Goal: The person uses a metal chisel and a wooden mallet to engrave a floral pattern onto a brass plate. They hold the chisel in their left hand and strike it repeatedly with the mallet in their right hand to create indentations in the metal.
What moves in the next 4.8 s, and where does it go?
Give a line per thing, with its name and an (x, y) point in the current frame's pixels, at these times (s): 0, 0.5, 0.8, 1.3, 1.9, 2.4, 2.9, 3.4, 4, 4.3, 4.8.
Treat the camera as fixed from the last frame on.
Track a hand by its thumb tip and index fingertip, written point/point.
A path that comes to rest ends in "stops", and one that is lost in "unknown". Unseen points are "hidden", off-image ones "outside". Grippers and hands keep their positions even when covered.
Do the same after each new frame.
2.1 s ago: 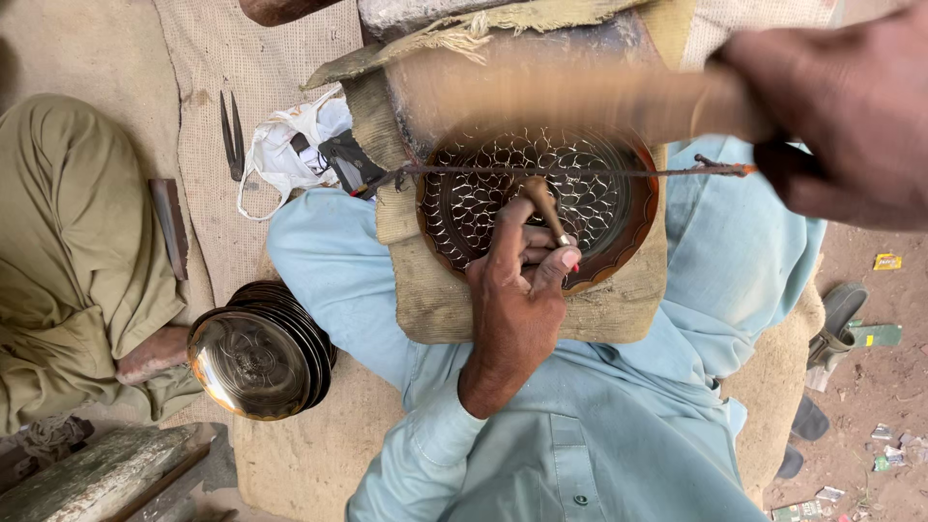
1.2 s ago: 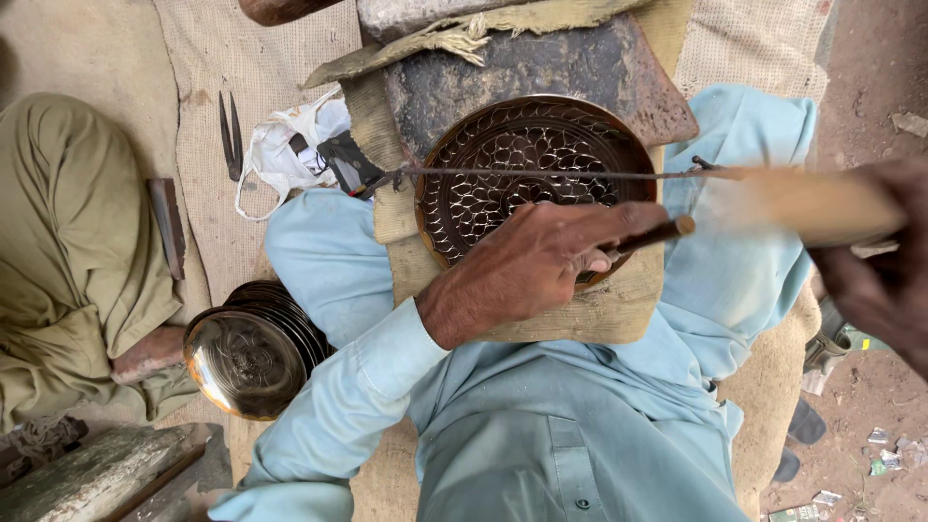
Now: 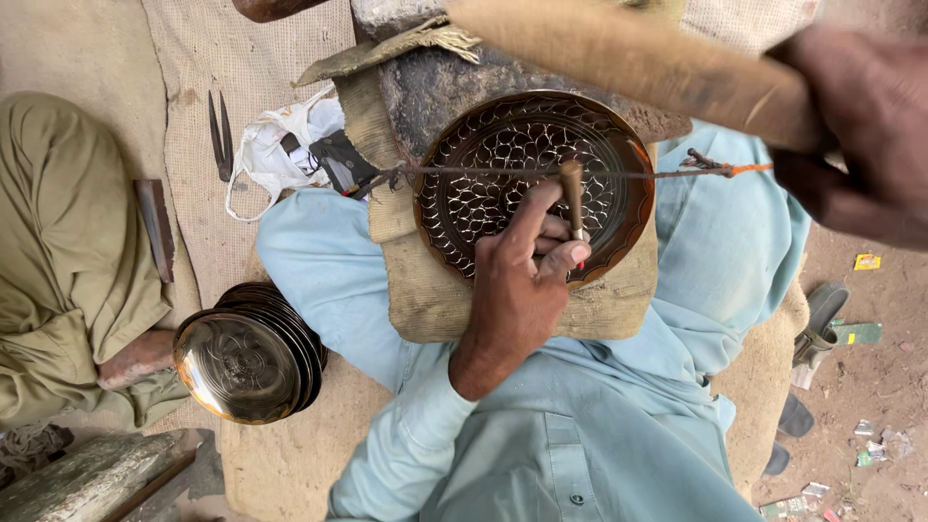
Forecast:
light wooden mallet: (645, 61) (685, 191) (689, 66) (825, 70) (772, 209) (643, 145) (589, 170) (728, 175) (816, 183) (662, 189) (566, 50)
small metal chisel: (574, 206) (605, 239) (486, 205) (561, 207) (600, 243) (492, 220) (503, 237) (578, 228) (598, 243) (572, 229) (492, 230)
left hand: (587, 239)/(572, 181) (587, 252)/(602, 193) (507, 231)/(478, 168) (547, 252)/(576, 173) (557, 268)/(607, 217) (524, 252)/(495, 202) (520, 259)/(494, 203) (550, 265)/(587, 198) (568, 262)/(612, 213) (550, 258)/(584, 194) (531, 254)/(491, 217)
right hand: (804, 149)/(775, 80) (752, 244)/(773, 202) (651, 187)/(684, 165) (707, 188)/(738, 143) (716, 274)/(744, 236) (740, 200)/(721, 139) (740, 188)/(711, 138) (710, 287)/(734, 235) (706, 274)/(745, 242) (728, 251)/(741, 197) (700, 170)/(669, 106)

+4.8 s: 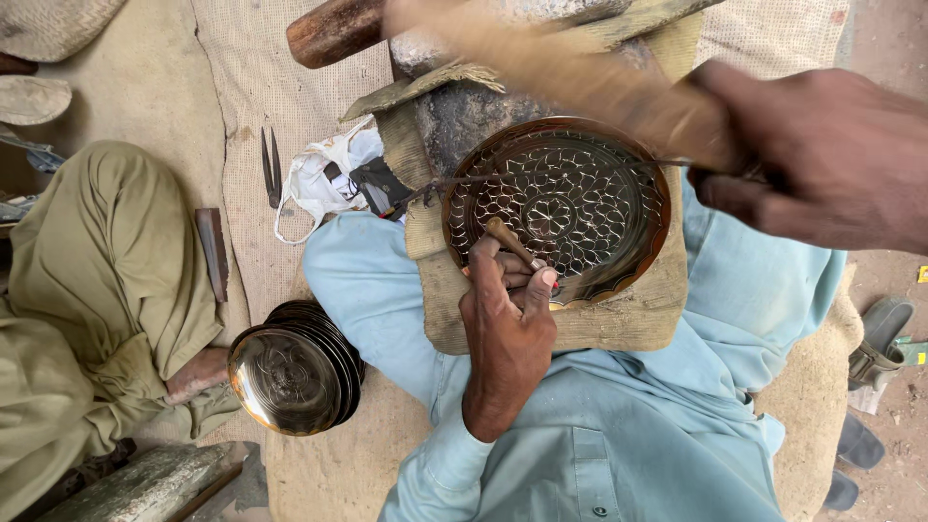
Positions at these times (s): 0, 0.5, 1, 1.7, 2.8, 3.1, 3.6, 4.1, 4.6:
light wooden mallet: (580, 80) (673, 198) (715, 278) (747, 129) (718, 237) (748, 202) (673, 178) (567, 110) (701, 207)
small metal chisel: (516, 246) (572, 239) (615, 277) (580, 234) (609, 256) (614, 244) (575, 240) (538, 242) (612, 250)
left hand: (553, 268)/(515, 235) (567, 274)/(567, 211) (584, 291)/(638, 247) (568, 274)/(576, 206) (588, 277)/(627, 216) (591, 272)/(625, 213) (578, 267)/(567, 211) (569, 267)/(535, 230) (589, 274)/(618, 208)
right hand: (716, 183)/(682, 124) (772, 249)/(765, 194) (743, 311)/(780, 283) (771, 234)/(768, 170) (764, 280)/(797, 236) (774, 271)/(807, 227) (790, 205)/(769, 155) (734, 166)/(697, 97) (784, 251)/(803, 201)

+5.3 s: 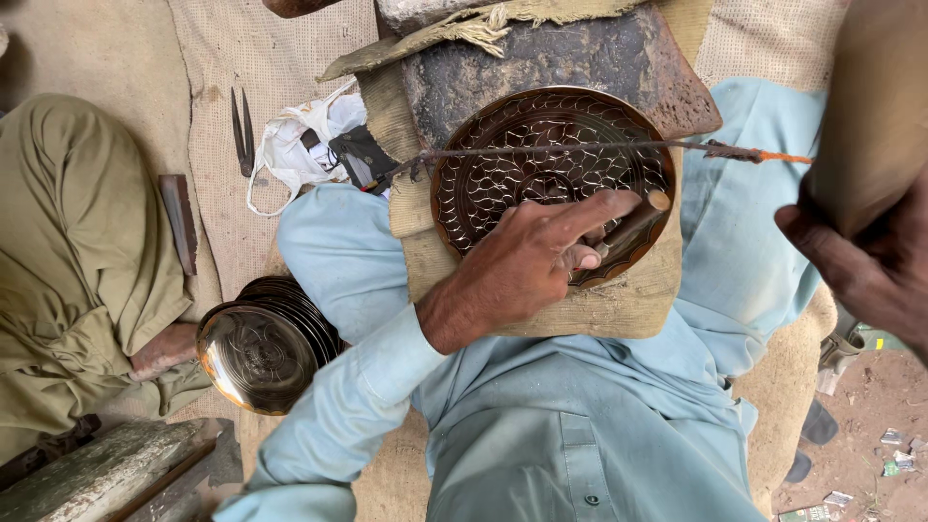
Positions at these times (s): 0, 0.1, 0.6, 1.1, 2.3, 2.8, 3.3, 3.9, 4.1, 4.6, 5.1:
light wooden mallet: (870, 123) (678, 175) (558, 37) (689, 164) (663, 120) (587, 91) (729, 201) (758, 213) (730, 171) (613, 124) (632, 127)
small metal chisel: (628, 228) (605, 228) (529, 226) (602, 224) (563, 212) (557, 215) (635, 243) (637, 242) (640, 229) (539, 217) (580, 213)
left hand: (598, 255)/(643, 193) (593, 252)/(619, 187) (567, 246)/(531, 221) (596, 254)/(606, 185) (581, 252)/(563, 204) (585, 250)/(557, 204) (609, 262)/(650, 196) (626, 262)/(694, 200) (617, 246)/(663, 189) (580, 240)/(543, 213) (595, 242)/(574, 189)
right hand: (784, 231)/(803, 199) (789, 206)/(793, 160) (740, 139)/(716, 81) (802, 210)/(789, 158) (805, 165)/(778, 110) (767, 122)/(762, 46) (810, 239)/(837, 190) (815, 221)/(859, 206) (822, 208)/(845, 164) (807, 101)/(737, 32) (805, 106)/(750, 48)

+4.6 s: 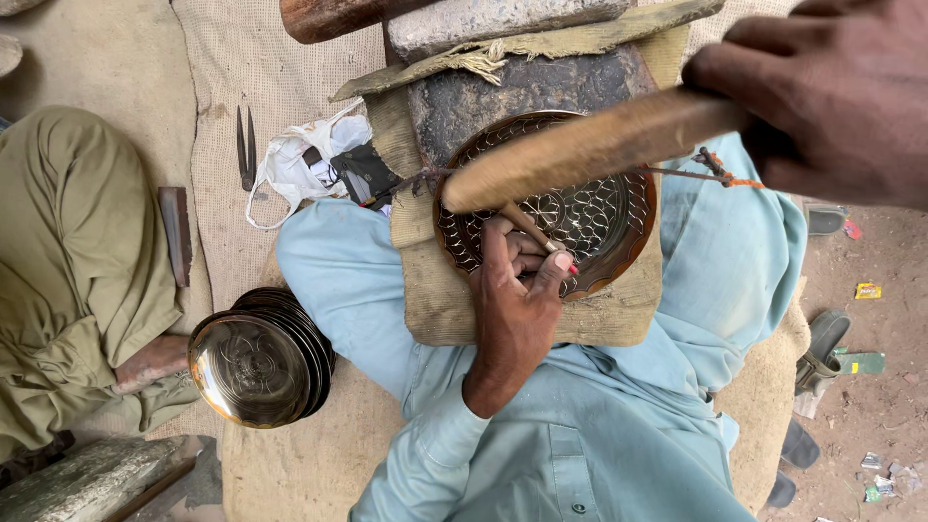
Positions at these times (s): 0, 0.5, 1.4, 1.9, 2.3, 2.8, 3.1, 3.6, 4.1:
light wooden mallet: (597, 149) (614, 152) (686, 69) (695, 154) (683, 244) (657, 156) (586, 165) (632, 132) (665, 268)
small metal chisel: (532, 232) (569, 229) (489, 194) (553, 179) (590, 246) (550, 217) (496, 224) (540, 216) (585, 246)
left hand: (570, 253)/(536, 229) (584, 255)/(564, 207) (529, 229)/(504, 176) (547, 231)/(559, 169) (559, 271)/(608, 220) (539, 255)/(553, 199) (528, 249)/(499, 216) (537, 254)/(542, 199) (553, 268)/(598, 220)
right hand: (762, 131)/(700, 73) (760, 135)/(712, 87) (642, 174)/(685, 147) (657, 254)/(690, 208) (681, 304)/(715, 266) (703, 255)/(707, 194) (711, 188)/(699, 150) (730, 224)/(723, 182) (695, 327)/(717, 290)

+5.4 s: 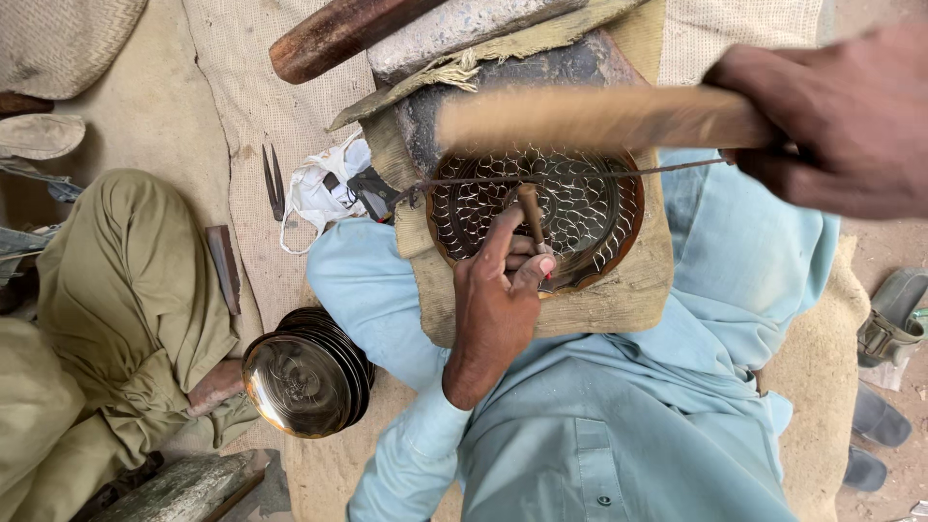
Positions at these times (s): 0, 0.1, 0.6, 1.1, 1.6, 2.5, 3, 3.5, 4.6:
light wooden mallet: (609, 119) (646, 165) (781, 225) (724, 202) (630, 142) (684, 183) (769, 236) (726, 191) (623, 143)
small metal chisel: (534, 220) (548, 225) (609, 250) (604, 243) (512, 239) (567, 231) (615, 250) (605, 239) (546, 233)
left hand: (550, 256)/(533, 204) (554, 256)/(541, 201) (570, 277)/(614, 229) (576, 267)/(617, 212) (549, 260)/(515, 227) (563, 262)/(559, 197) (577, 275)/(622, 226) (580, 263)/(611, 207) (565, 254)/(536, 207)
right hand: (745, 147)/(723, 110) (796, 178)/(760, 144) (765, 292)/(811, 254) (786, 249)/(788, 206) (775, 139)/(722, 79) (815, 220)/(787, 165) (774, 286)/(804, 235) (802, 248)/(802, 187) (780, 112)/(723, 69)

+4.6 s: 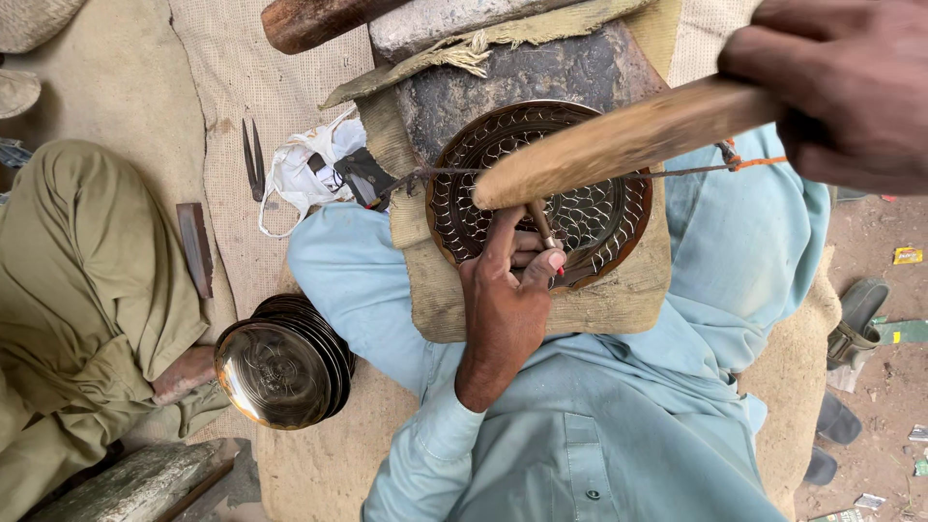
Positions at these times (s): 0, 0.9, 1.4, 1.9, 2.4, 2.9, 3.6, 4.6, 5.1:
light wooden mallet: (626, 139) (739, 219) (720, 191) (573, 31) (653, 107) (738, 213) (729, 98) (704, 43) (758, 215)
small metal chisel: (544, 228) (624, 240) (595, 235) (521, 234) (560, 212) (619, 236) (585, 211) (575, 209) (626, 244)
left hand: (562, 250)/(534, 200) (602, 271)/(649, 213) (584, 257)/(608, 189) (560, 253)/(516, 220) (575, 253)/(555, 196) (596, 260)/(624, 202) (581, 249)/(588, 187) (583, 249)/(573, 190) (609, 258)/(647, 204)
right hand: (786, 119)/(735, 71) (796, 275)/(815, 237) (814, 217)/(822, 166) (716, 124)/(667, 41) (821, 145)/(777, 87) (792, 251)/(802, 209) (804, 170)/(807, 108) (818, 138)/(797, 70) (833, 232)/(841, 196)

